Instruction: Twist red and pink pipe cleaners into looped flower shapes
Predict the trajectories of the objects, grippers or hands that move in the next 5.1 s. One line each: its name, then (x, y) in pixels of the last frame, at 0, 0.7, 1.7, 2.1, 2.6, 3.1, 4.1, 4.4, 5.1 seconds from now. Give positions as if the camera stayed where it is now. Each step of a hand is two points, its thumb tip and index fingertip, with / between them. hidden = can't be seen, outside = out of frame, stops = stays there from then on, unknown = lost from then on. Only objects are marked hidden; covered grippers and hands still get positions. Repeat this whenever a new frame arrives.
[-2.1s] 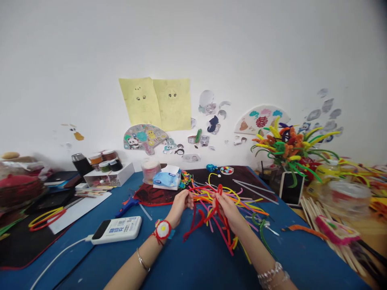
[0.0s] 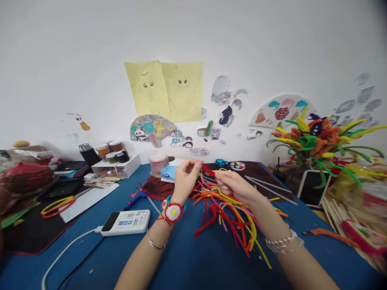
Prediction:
red pipe cleaner: (207, 170) (186, 197) (180, 197) (172, 197) stops
pink pipe cleaner: hidden hidden hidden hidden (220, 171) (251, 164) (232, 164) (252, 161) (211, 177)
bunch of multicolored pipe cleaners: (231, 205) (231, 205) (231, 205) (231, 205) (231, 205) (243, 203) (240, 204) (238, 201) (245, 209)
left hand: (201, 163)/(202, 166) (182, 186)/(181, 182) (174, 182)/(171, 181) (195, 183)/(195, 181) (219, 203)/(219, 203) (214, 189)/(221, 187) (232, 197)/(234, 195) (232, 207)/(234, 199) (194, 161)/(199, 157)
right hand: (216, 175)/(213, 180) (228, 223)/(234, 218) (240, 191)/(238, 191) (241, 187)/(237, 185) (235, 177)/(234, 178) (251, 163)/(249, 163) (231, 168)/(229, 167) (254, 157)/(249, 154) (220, 186)/(213, 187)

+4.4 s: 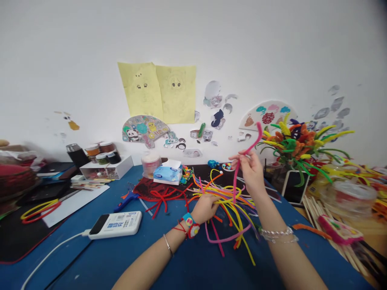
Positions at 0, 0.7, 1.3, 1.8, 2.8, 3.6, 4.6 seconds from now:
pink pipe cleaner: (238, 161) (201, 177) (215, 193) (198, 196) (205, 191) (209, 188) (202, 192)
left hand: (221, 206)/(224, 198) (185, 161)/(190, 157) (169, 156)/(170, 150) (187, 164)/(192, 163) (206, 175)/(211, 174) (205, 179)/(204, 184) (197, 178)/(200, 181)
right hand: (240, 158)/(236, 155) (209, 185)/(203, 186) (231, 200)/(221, 204) (207, 191)/(206, 205) (206, 194)/(203, 205) (216, 187)/(208, 188) (208, 196)/(197, 189)

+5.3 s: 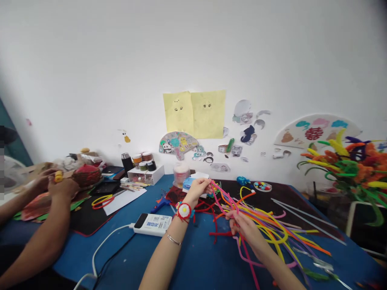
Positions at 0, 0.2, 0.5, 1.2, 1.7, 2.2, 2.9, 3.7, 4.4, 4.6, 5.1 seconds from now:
pink pipe cleaner: (224, 198) (222, 199) (222, 200) (227, 201) (225, 207) (221, 209) (220, 209) (221, 217) (219, 216) (219, 215) (205, 215)
left hand: (212, 181)/(212, 186) (211, 180)/(211, 185) (210, 180)/(209, 184) (216, 182)/(215, 187) (213, 181)/(212, 186) (214, 178)/(213, 182) (213, 177)/(212, 182) (222, 182)/(221, 186) (219, 182)/(218, 185) (219, 183)/(217, 185) (221, 186)/(220, 191)
right hand: (234, 214)/(228, 217) (236, 214)/(229, 220) (236, 213)/(231, 215) (240, 212)/(239, 213) (239, 212)/(237, 221) (230, 221)/(232, 228) (228, 220)/(230, 228) (225, 232)/(217, 239) (222, 228)/(218, 240) (222, 229)/(220, 240) (230, 254)/(232, 267)

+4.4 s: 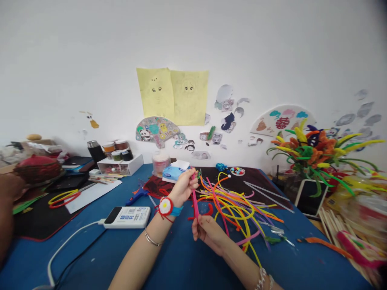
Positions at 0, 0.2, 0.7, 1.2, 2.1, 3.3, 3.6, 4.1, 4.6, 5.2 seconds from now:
looped red pipe cleaner: (203, 212) (203, 212) (203, 212) (206, 209) (209, 205) (213, 200) (212, 199) (216, 204) (212, 198) (210, 204)
pink pipe cleaner: (195, 203) (195, 202) (182, 204) (172, 212) (170, 210) hidden hidden hidden hidden (187, 199)
bunch of multicolored pipe cleaners: (233, 206) (233, 206) (233, 206) (239, 203) hidden (270, 203) stops
left hand: (197, 170)/(195, 173) (197, 170)/(195, 173) (199, 174)/(198, 178) (203, 215)/(204, 212) (203, 205)/(204, 206) (215, 202)/(210, 207) (214, 202)/(210, 211) (220, 208)/(215, 213) (212, 200)/(205, 202) (198, 173)/(202, 165)
right hand: (198, 215)/(194, 226) (198, 215)/(195, 226) (204, 237)/(206, 248) (220, 209)/(219, 215) unknown

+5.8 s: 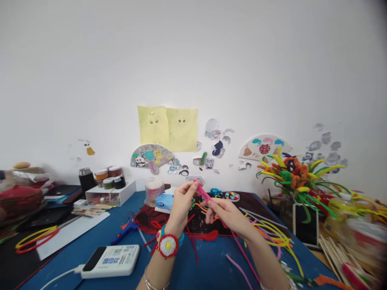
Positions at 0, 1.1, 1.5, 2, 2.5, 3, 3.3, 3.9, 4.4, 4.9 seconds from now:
pink pipe cleaner: (204, 194) (197, 191) (186, 200) (184, 212) (203, 211) (208, 209) (212, 202) (217, 199) stops
left hand: (199, 186)/(201, 187) (180, 185)/(181, 186) (177, 186)/(178, 187) (188, 186)/(195, 197) (206, 195)/(206, 210) (208, 198)/(206, 218) (214, 202)/(216, 208) (213, 205)/(213, 206) (213, 204)/(211, 207) (216, 209)/(215, 208)
right hand: (207, 202)/(199, 206) (214, 198)/(212, 200) (201, 213)/(196, 212) (196, 222)/(193, 222) (212, 204)/(208, 203) (210, 206)/(207, 205) (219, 200)/(217, 199) (227, 196)/(225, 194) stops

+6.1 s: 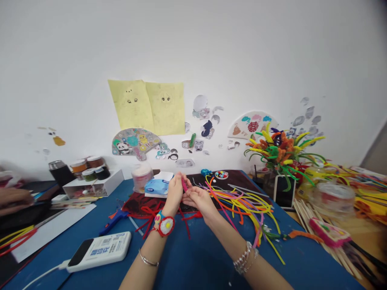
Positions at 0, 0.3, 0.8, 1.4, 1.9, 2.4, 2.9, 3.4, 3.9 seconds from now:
pink pipe cleaner: (184, 184) (184, 187) (188, 183) (188, 177) (184, 182) (191, 186) (201, 187) (195, 189) (185, 185)
pink pipe cleaner: (229, 217) (230, 219) (231, 220) (248, 160) (230, 175) (233, 181) (208, 187) (196, 179) (189, 174)
left hand: (181, 173)/(187, 180) (183, 172)/(185, 181) (194, 182)/(189, 184) (191, 176)/(194, 179) (182, 172)/(190, 181) (190, 176)/(198, 184) (200, 180)/(203, 189) (196, 177)/(202, 177) (187, 173)/(189, 168)
right hand: (188, 189)/(188, 192) (188, 193)/(187, 196) (214, 199)/(219, 204) (250, 161)/(247, 156) (219, 177)/(214, 171) (213, 183)/(207, 180) (209, 186)/(200, 172) (213, 182)/(204, 180) (231, 177)/(225, 174)

